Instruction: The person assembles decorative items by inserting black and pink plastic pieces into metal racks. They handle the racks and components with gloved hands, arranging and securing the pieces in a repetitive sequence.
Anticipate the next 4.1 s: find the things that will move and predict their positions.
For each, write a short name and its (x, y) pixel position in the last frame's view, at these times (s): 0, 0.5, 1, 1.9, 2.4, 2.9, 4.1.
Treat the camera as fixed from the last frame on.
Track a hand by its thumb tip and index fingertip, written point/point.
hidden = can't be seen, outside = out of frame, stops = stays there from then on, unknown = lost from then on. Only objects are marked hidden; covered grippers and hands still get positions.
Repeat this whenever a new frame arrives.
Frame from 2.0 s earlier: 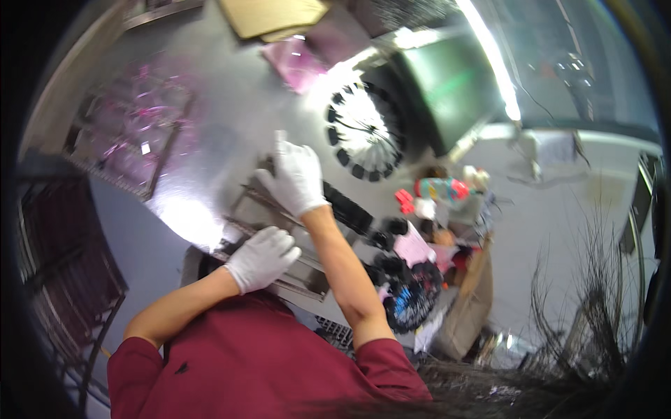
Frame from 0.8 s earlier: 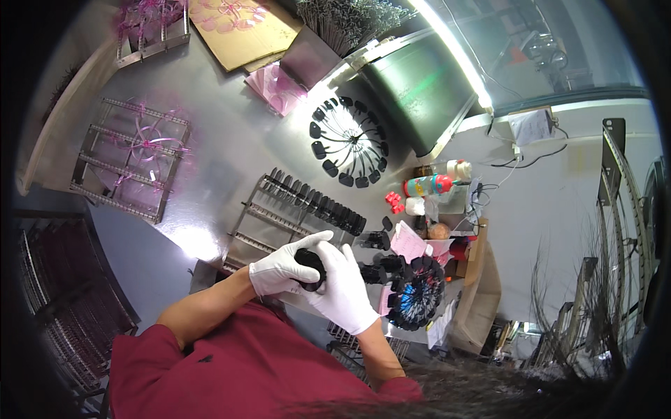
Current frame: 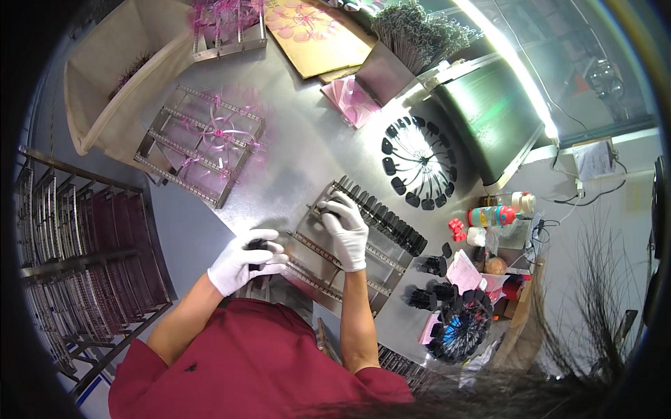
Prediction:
stack of black lenses: (257, 251) (238, 253) (272, 262) (373, 244) (367, 241) (374, 245) (374, 245)
left hand: (268, 254)/(274, 235) (241, 246)/(248, 228) (278, 255)/(285, 234) (357, 248)/(349, 212) (321, 232)/(338, 202) (325, 243)/(347, 220) (385, 280)/(407, 271)
right hand: (326, 216)/(328, 204) (335, 233)/(352, 203) (368, 259)/(387, 233) (413, 265)/(417, 250) (368, 251)/(374, 233) (387, 269)/(403, 249) (443, 251)/(448, 255)

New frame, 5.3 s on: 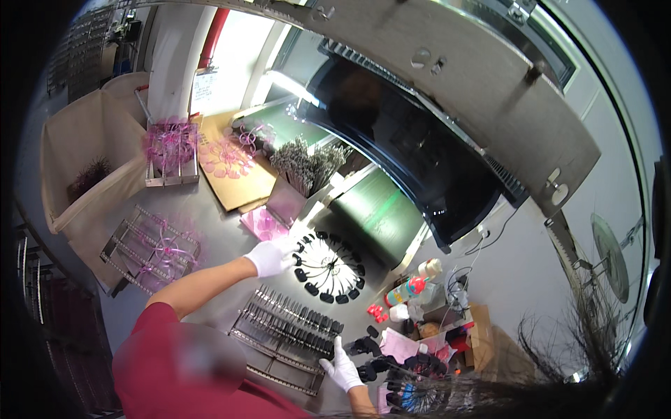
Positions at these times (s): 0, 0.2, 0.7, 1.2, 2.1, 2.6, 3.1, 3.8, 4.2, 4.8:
metal slotted rack: (285, 341) (285, 341) (286, 340) (289, 371) (290, 387) (293, 384) (293, 388) (284, 375) stops
stack of black lenses: (288, 330) (288, 330) (298, 328) (303, 358) (304, 372) (306, 368) (306, 371) (310, 366) (312, 363) (304, 360)
thin metal rod: hidden hidden hidden hidden (250, 304) (255, 312) (259, 326) (264, 322) hidden hidden
left hand: (293, 261)/(296, 247) (293, 180)/(288, 179) (283, 163)/(280, 165) (259, 192)/(264, 205) (232, 270)/(231, 271) (253, 306)/(253, 307) (258, 310)/(258, 315) (283, 360)/(298, 338) (289, 348)/(295, 342) (294, 145)/(300, 146)
right hand: (321, 360)/(340, 336) (333, 363)/(349, 348) (282, 378)/(291, 387) outside outside outside outside (276, 417)/outside (283, 417)/outside outside

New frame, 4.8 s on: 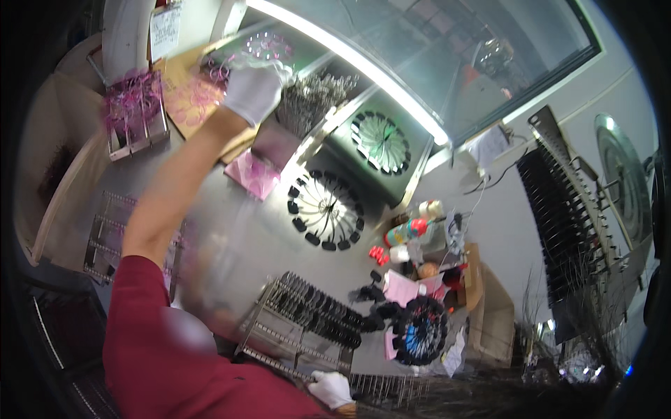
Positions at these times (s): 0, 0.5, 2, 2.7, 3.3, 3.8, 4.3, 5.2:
metal slotted rack: (299, 333) (303, 329) (311, 331) (282, 306) (274, 302) stops
metal slotted rack: (121, 239) (121, 239) (121, 239) (121, 239) (121, 239) (121, 239) (120, 243) (149, 237)
stack of black lenses: (315, 319) (315, 313) (320, 315) (287, 296) (286, 297) (286, 297) hidden hidden
thin metal rod: (285, 75) (268, 85) (229, 288) (240, 284) hidden hidden hidden hidden
wheel of black lenses: (380, 142) (380, 142) (380, 142) (380, 142) (347, 175) (357, 165) (304, 284) hidden
left hand: (281, 79)/(288, 79) (272, 79)/(259, 77) (199, 258)/(199, 256) (234, 280)/(234, 282) (245, 266)/(242, 270) (253, 265)/(252, 264) (139, 252)/(137, 239) (117, 256)/(117, 245)
right hand: (303, 380)/(313, 379) (309, 376)/(318, 375) (327, 376)/(339, 376) (312, 322)/(320, 317) (354, 204)/(355, 203) (364, 181)/(373, 182) (341, 302)/(348, 302) (223, 89)/(223, 92)

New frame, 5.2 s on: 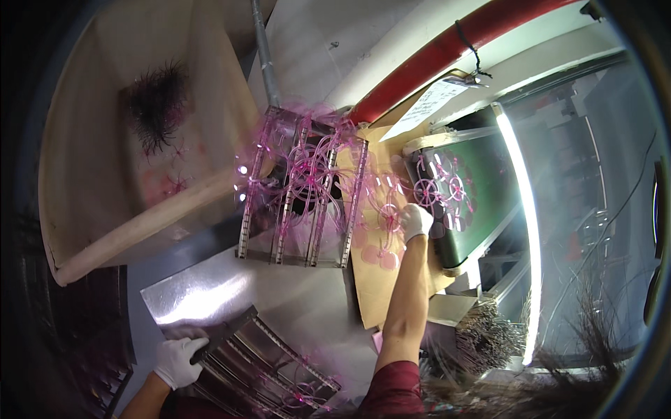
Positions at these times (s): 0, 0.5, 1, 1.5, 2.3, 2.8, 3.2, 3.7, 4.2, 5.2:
wheel of pink lenses: (386, 218) (390, 221) (412, 258) (345, 265) (314, 405) outside outside outside hidden outside
wheel of pink lenses: (426, 193) (392, 211) (423, 248) (347, 265) (317, 417) outside hidden hidden hidden hidden
wheel of pink lenses: (304, 396) (304, 396) (304, 396) (304, 396) (304, 396) outside outside hidden hidden outside
left hand: (203, 360)/(205, 342) (203, 358)/(207, 342) (217, 353)/(218, 337) (209, 359)/(213, 336) (205, 385)/(217, 381) outside outside unknown
right hand: (412, 204)/(409, 205) (388, 231)/(395, 234) (404, 271)/(412, 272) (352, 276)/(357, 275) (304, 409)/(314, 408) outside outside outside outside outside

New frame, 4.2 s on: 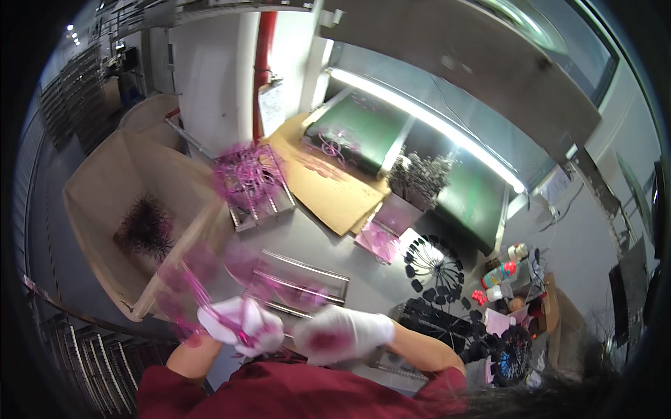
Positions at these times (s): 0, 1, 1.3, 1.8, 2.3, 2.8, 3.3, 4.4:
wheel of pink lenses: (236, 327) (222, 323) (194, 224) (163, 218) hidden hidden hidden hidden
wheel of pink lenses: (238, 325) (224, 322) (195, 222) (165, 216) hidden hidden hidden hidden
wheel of pink lenses: (234, 329) (221, 325) (197, 227) (163, 221) hidden hidden hidden hidden
stack of pink lenses: (327, 340) (202, 311) (265, 281) (225, 304) (210, 291) (237, 239) (250, 243) (255, 263)
left hand: (245, 326)/(256, 338) (246, 332)/(273, 335) (220, 237)/(197, 221) (185, 243)/(148, 201) (269, 329)/(273, 283) (271, 303)/(284, 268) (278, 302)/(291, 283) (208, 305)/(207, 294)
right hand: (327, 364)/(301, 341) (280, 351)/(256, 330) (296, 300)/(291, 289) (258, 319)/(253, 289) (265, 319)/(262, 299) (266, 323)/(262, 283) (271, 319)/(267, 289) (280, 298)/(286, 274)

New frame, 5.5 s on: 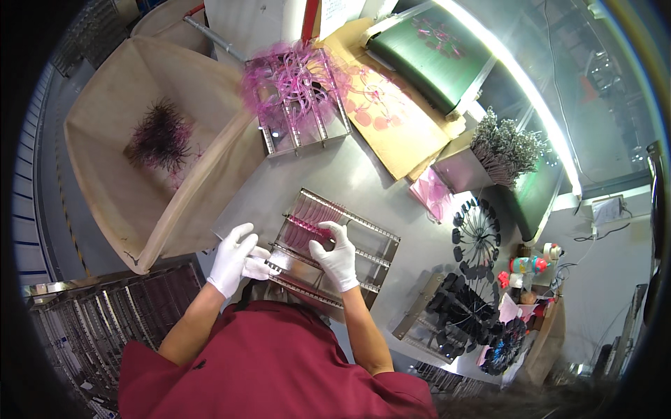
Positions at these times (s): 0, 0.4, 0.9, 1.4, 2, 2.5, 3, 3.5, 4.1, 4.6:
wheel of black lenses: (463, 309) (463, 309) (463, 309) (463, 309) (463, 309) (463, 309) (463, 309) (462, 306) (471, 233) (472, 321)
wheel of black lenses: (477, 235) (477, 235) (477, 235) (477, 235) (477, 235) (477, 235) (477, 235) (477, 235) (477, 235) (464, 308)
wheel of pink lenses: (372, 97) (372, 97) (372, 97) (372, 97) (373, 95) (405, 150) (339, 224) (331, 226) stops
stack of pink lenses: (310, 225) (310, 226) (311, 226) (319, 243) stops
left hand: (252, 236)/(250, 226) (264, 232)/(263, 222) (271, 228)/(272, 221) (316, 233)/(317, 210) (341, 276)/(361, 248) (330, 267)/(347, 242) (237, 182)/(239, 165) (402, 334)/(410, 330) (409, 347)/(409, 343) (465, 336)/(477, 302)
right hand: (312, 243)/(319, 226) (308, 245)/(317, 228) (306, 245)/(315, 229) (341, 268)/(353, 238) (394, 127)/(399, 120) (416, 178)/(419, 181) (356, 256)/(358, 254) (457, 326)/(458, 328) (474, 253)/(478, 252) (472, 346)/(485, 325)

